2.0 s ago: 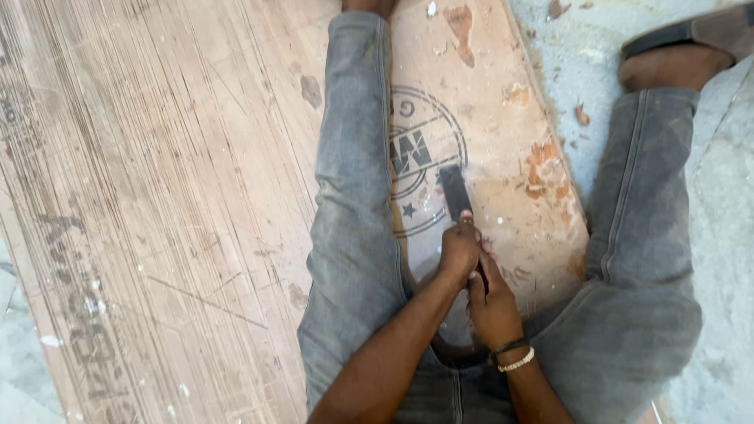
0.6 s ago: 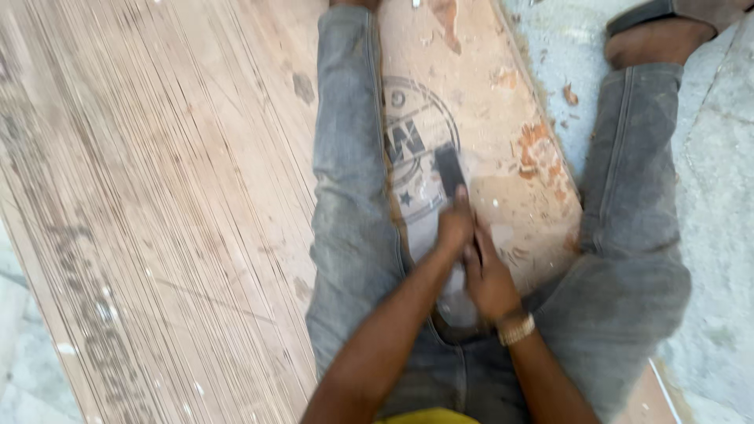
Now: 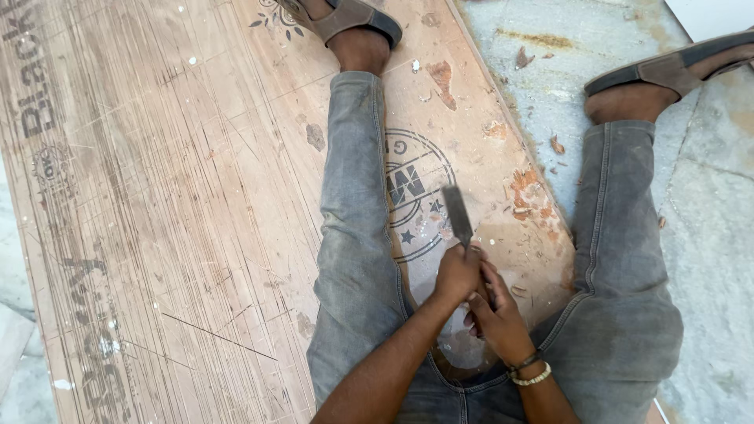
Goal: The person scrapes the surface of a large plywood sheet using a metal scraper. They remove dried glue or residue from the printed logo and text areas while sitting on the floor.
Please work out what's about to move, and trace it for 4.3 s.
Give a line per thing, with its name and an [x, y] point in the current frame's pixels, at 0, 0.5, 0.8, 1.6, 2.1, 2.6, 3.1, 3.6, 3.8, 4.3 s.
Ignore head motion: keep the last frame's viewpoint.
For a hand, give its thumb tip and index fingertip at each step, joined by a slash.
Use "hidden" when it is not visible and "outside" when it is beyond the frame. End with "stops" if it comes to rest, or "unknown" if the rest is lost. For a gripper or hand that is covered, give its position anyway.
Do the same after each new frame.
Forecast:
wooden-handled metal chisel: [468, 249] [510, 241] [484, 218] [480, 186] [479, 229] [488, 234] [473, 235] [467, 231] [463, 225] [461, 241]
left hand: [478, 243]/[484, 258] [484, 201]/[458, 177] [480, 205]/[499, 220] [481, 174]/[490, 191] [484, 236]/[489, 248] [482, 238]/[494, 243] [467, 244]/[487, 264] [457, 236]/[478, 254] [454, 232]/[473, 248] [456, 243]/[476, 263]
right hand: [471, 299]/[480, 265] [517, 273]/[501, 252] [506, 239]/[489, 239] [492, 197]/[477, 198] [511, 239]/[506, 232] [491, 225]/[480, 245] [465, 231]/[465, 229] [463, 212]/[459, 237] [456, 212]/[457, 235] [456, 216]/[449, 238]

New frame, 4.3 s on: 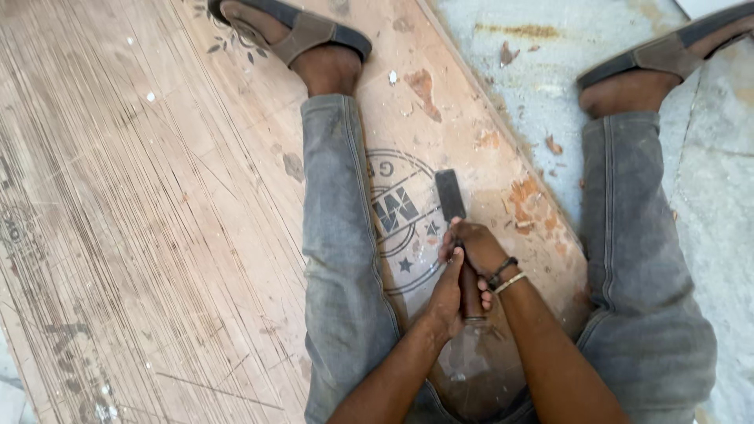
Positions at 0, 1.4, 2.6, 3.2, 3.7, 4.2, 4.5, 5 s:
wooden-handled metal chisel: [461, 243] [451, 230] [445, 208] [446, 219] [443, 223] [446, 227] [448, 224] [451, 208]
left hand: [455, 245]/[476, 266] [444, 237]/[466, 262] [442, 226]/[463, 252] [440, 227]/[464, 251] [435, 230]/[456, 257] [437, 234]/[460, 261] [440, 229]/[464, 254] [443, 220]/[468, 246]
right hand: [455, 216]/[447, 239] [443, 204]/[441, 231] [438, 191]/[437, 219] [437, 186]/[437, 217] [432, 193]/[433, 226] [435, 193]/[437, 227] [436, 191]/[438, 220] [445, 186]/[440, 215]

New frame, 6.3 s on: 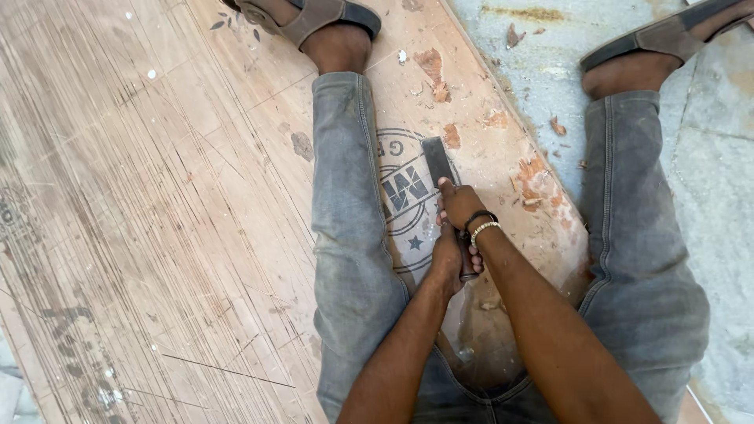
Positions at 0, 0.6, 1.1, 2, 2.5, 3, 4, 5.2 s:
wooden-handled metal chisel: [450, 206] [457, 200] [454, 198] [450, 203] [443, 194] [454, 206] outside [422, 301]
left hand: [444, 211]/[470, 238] [450, 210]/[475, 236] [444, 208]/[474, 236] [441, 205]/[467, 232] [440, 209]/[468, 238] [438, 196]/[469, 217] outside [401, 246]/[412, 253]
right hand: [440, 178]/[441, 207] [450, 174]/[450, 204] [445, 169]/[450, 205] [439, 169]/[443, 202] [439, 168]/[440, 201] [434, 158]/[443, 193] outside [436, 362]/[433, 311]

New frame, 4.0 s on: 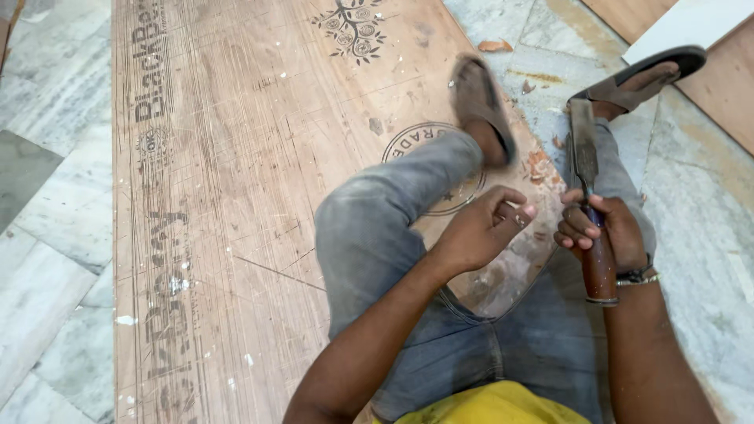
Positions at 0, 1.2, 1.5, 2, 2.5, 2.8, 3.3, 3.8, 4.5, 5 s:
wooden-handled metal chisel: [590, 203] [426, 181] [420, 171] [419, 172] [414, 157] [422, 163] [422, 180] [417, 179] stops
left hand: [531, 214]/[519, 205] [416, 159]/[423, 167] [412, 166]/[426, 162] [416, 162]/[427, 163] [401, 147]/[417, 150] [407, 158]/[426, 161] [415, 170]/[428, 175] [409, 164]/[423, 173] stops
right hand: [597, 197]/[568, 201] [431, 196]/[433, 177] [426, 177]/[425, 166] [418, 167]/[417, 157] [432, 168]/[430, 173] [429, 175]/[429, 155] [430, 195]/[431, 185] [419, 187]/[421, 176] stops

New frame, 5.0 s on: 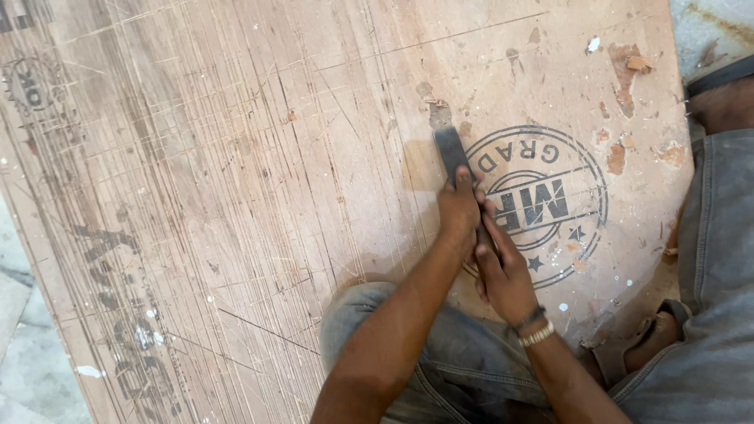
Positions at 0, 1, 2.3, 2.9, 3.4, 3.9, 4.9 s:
wooden-handled metal chisel: [470, 199] [469, 204] [464, 181] [472, 187] [485, 193] [484, 192] [478, 186]
left hand: [463, 166]/[482, 181] [459, 166]/[480, 180] [457, 146]/[475, 165] [467, 161]/[485, 178] [481, 168]/[499, 186] [482, 174]/[498, 194] [474, 168]/[490, 187]
right hand: [483, 250]/[484, 218] [481, 247]/[484, 208] [472, 227]/[476, 188] [479, 234]/[486, 193] [492, 242]/[498, 203] [491, 247]/[497, 212] [485, 241]/[492, 202]

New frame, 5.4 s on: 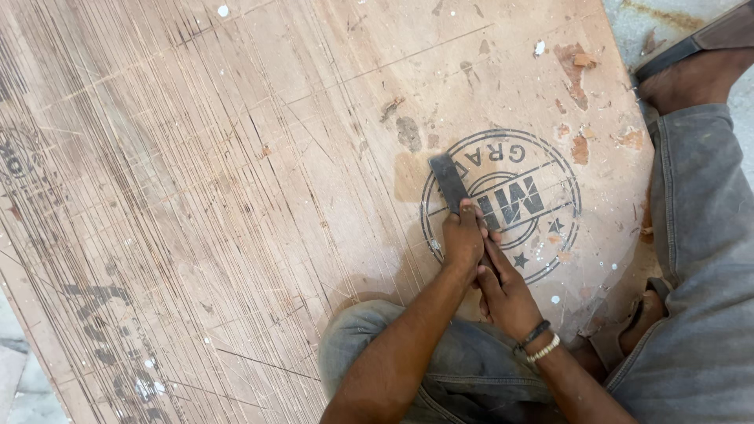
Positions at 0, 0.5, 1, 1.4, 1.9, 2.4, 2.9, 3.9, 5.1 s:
wooden-handled metal chisel: [469, 223] [471, 221] [471, 218] [464, 213] [467, 216] [462, 212] [476, 207] [476, 199] [479, 193]
left hand: [463, 194]/[481, 212] [468, 198]/[484, 217] [467, 202]/[483, 221] [460, 187]/[476, 210] [461, 188]/[477, 211] [457, 183]/[473, 205] [472, 183]/[482, 198] [467, 169]/[473, 180] [465, 170]/[485, 183]
right hand: [479, 266]/[482, 229] [480, 266]/[484, 233] [480, 271]/[483, 238] [479, 262]/[481, 225] [475, 258]/[476, 224] [474, 257]/[476, 221] [510, 241]/[477, 240] [501, 226]/[517, 183] [481, 227]/[485, 213]

